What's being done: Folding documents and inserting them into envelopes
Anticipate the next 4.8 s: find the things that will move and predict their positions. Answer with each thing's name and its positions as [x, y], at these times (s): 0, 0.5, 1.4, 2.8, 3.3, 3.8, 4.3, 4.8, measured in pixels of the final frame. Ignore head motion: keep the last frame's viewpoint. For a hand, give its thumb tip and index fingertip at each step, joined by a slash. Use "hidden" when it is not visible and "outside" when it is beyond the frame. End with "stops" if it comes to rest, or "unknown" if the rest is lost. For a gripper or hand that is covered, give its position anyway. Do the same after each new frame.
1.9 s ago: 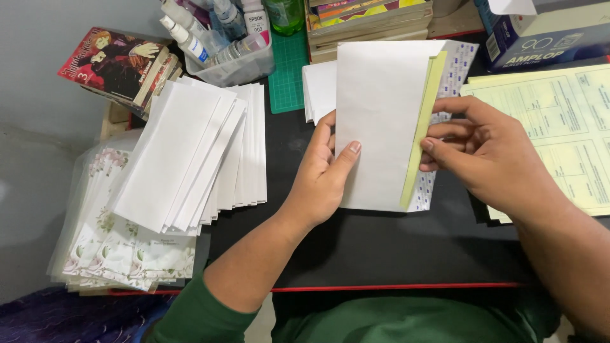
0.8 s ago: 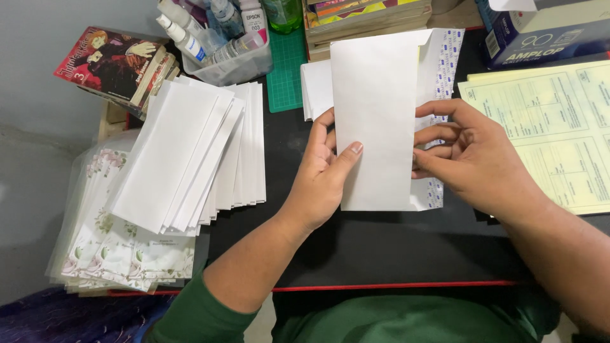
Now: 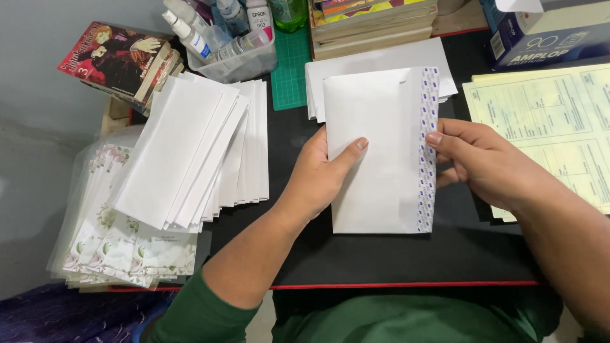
white envelope: [380, 152] [370, 136] [377, 149] [385, 187] [386, 189] [386, 189] [399, 189] [379, 154]
left hand: [364, 140]/[363, 125] [353, 140]/[338, 113] [359, 141]/[348, 114] [397, 218]/[393, 153] [395, 218]/[394, 154] [394, 205]/[394, 149] [385, 177]/[391, 147] [319, 166]/[325, 166]
right hand: [428, 136]/[410, 145] [409, 160]/[432, 153] [430, 141]/[417, 131] [387, 250]/[391, 186] [384, 255]/[392, 188] [419, 239]/[409, 203] [462, 231]/[457, 202] [493, 237]/[502, 211]

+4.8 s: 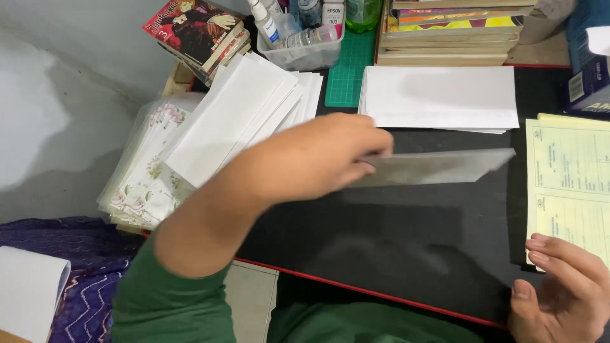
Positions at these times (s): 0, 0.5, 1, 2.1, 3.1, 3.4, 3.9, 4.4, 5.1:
white envelope: [424, 168] [220, 118] stops
yellow printed form: [581, 195] [581, 195] outside hidden [413, 185] [426, 176] [433, 178] [421, 174] [411, 175]
left hand: [362, 166]/[368, 167] [199, 114]/[190, 98] [358, 176]/[358, 159] [374, 218]/[414, 144] [338, 140]/[345, 90] [364, 165]/[364, 107] [366, 201]/[373, 145] [388, 216]/[402, 172] [422, 242]/[426, 163]
right hand: [523, 278]/[540, 255] [515, 254]/[529, 235] [532, 263]/[539, 238] unknown

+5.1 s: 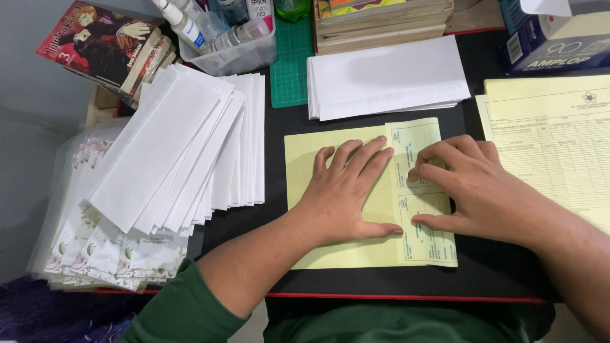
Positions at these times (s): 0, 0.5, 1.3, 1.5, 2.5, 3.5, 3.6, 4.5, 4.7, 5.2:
yellow printed form: [374, 195] [374, 195] [373, 194] [374, 195] [371, 195] [372, 194] [373, 195] [377, 202] [383, 180] [393, 208]
left hand: [401, 234]/[390, 151] [402, 236]/[392, 148] [400, 238]/[390, 148] [401, 238]/[391, 148] [400, 238]/[389, 148] [400, 236]/[390, 147] [401, 237]/[390, 148] [374, 180]/[350, 103] [335, 149]/[296, 81] [178, 127]/[250, 87]
right hand: [413, 225]/[410, 181] [423, 226]/[416, 169] [442, 240]/[436, 131] [433, 224]/[436, 129] [495, 317]/[456, 269] [462, 233]/[440, 179] [476, 277]/[445, 221] [433, 197]/[476, 103] [455, 185]/[504, 87] [498, 242]/[492, 225]

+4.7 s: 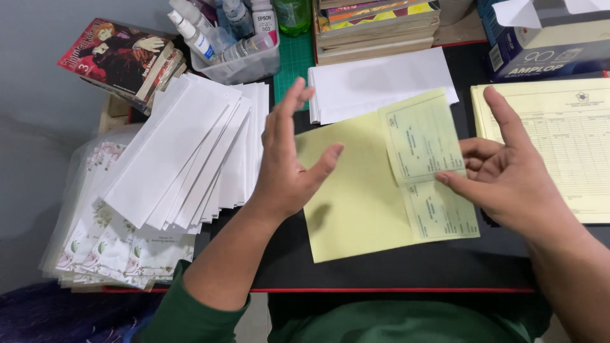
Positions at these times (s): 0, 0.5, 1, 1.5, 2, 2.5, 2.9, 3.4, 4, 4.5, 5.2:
yellow printed form: [381, 178] [391, 201] [424, 200] [424, 209] [396, 209] stops
left hand: [337, 146]/[301, 85] [195, 125]/[259, 91] [371, 208]/[379, 170] [378, 241]/[393, 179] [378, 234]/[385, 175] [380, 221]/[381, 149] [387, 231]/[391, 160] [390, 227]/[390, 164] [397, 251]/[388, 160] [396, 270]/[390, 157] [396, 269]/[387, 158]
right hand: [448, 180]/[487, 91] [487, 228]/[481, 212] [475, 213]/[470, 214] [486, 224]/[480, 212] [422, 211]/[435, 179] [419, 225]/[418, 196] [430, 232]/[425, 190] [432, 238]/[419, 185] [436, 237]/[422, 182] [439, 250]/[422, 179] [418, 227]/[425, 151]

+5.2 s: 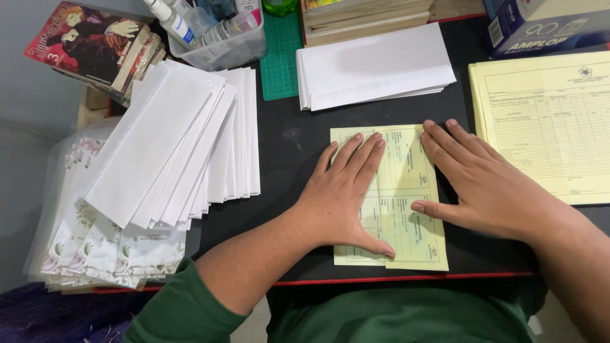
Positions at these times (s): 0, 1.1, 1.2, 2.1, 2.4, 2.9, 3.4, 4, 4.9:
yellow printed form: [388, 196] [386, 197] [385, 196] [387, 199] [422, 132] [376, 187] [371, 188] [389, 185] [393, 185]
left hand: [394, 256]/[382, 142] [393, 259]/[381, 145] [393, 259]/[381, 145] [394, 252]/[376, 128] [347, 168]/[301, 87] [339, 137]/[313, 110] [344, 161]/[313, 118] [384, 203]/[392, 159] [388, 216]/[373, 134]
right hand: [415, 212]/[421, 133] [449, 311]/[431, 236] [462, 327]/[438, 253] [431, 205]/[461, 126] [454, 166]/[463, 162] [438, 186]/[402, 198] [406, 195]/[391, 174] [414, 176]/[400, 158] [403, 204]/[393, 165]

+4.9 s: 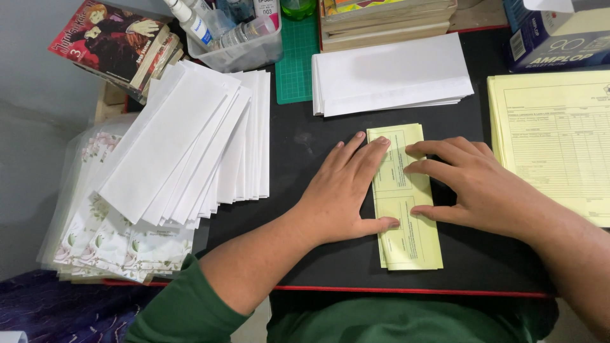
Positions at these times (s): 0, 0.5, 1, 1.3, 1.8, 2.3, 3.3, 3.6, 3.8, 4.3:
yellow printed form: [404, 195] [407, 196] [404, 196] [405, 196] [406, 196] [409, 203] [512, 133] [505, 99] [531, 94] [473, 107]
white envelope: [394, 75] [394, 75] [394, 75] [394, 75] [394, 75] [394, 75] [394, 75] [396, 77] [390, 189] [330, 200]
left hand: [398, 227]/[386, 143] [398, 260]/[386, 135] [399, 263]/[387, 136] [393, 276]/[388, 146] [401, 232]/[381, 136] [393, 193]/[372, 133] [338, 115]/[345, 84] [327, 124]/[353, 116] [334, 131]/[344, 138] [317, 164]/[310, 140]
right hand: [414, 215]/[405, 175] [412, 218]/[390, 185] [407, 246]/[379, 223] [410, 245]/[378, 222] [416, 244]/[382, 221] [421, 186]/[422, 145] [520, 156]/[528, 141] [590, 126]/[536, 121] [553, 124]/[564, 113] [493, 136]/[488, 100]

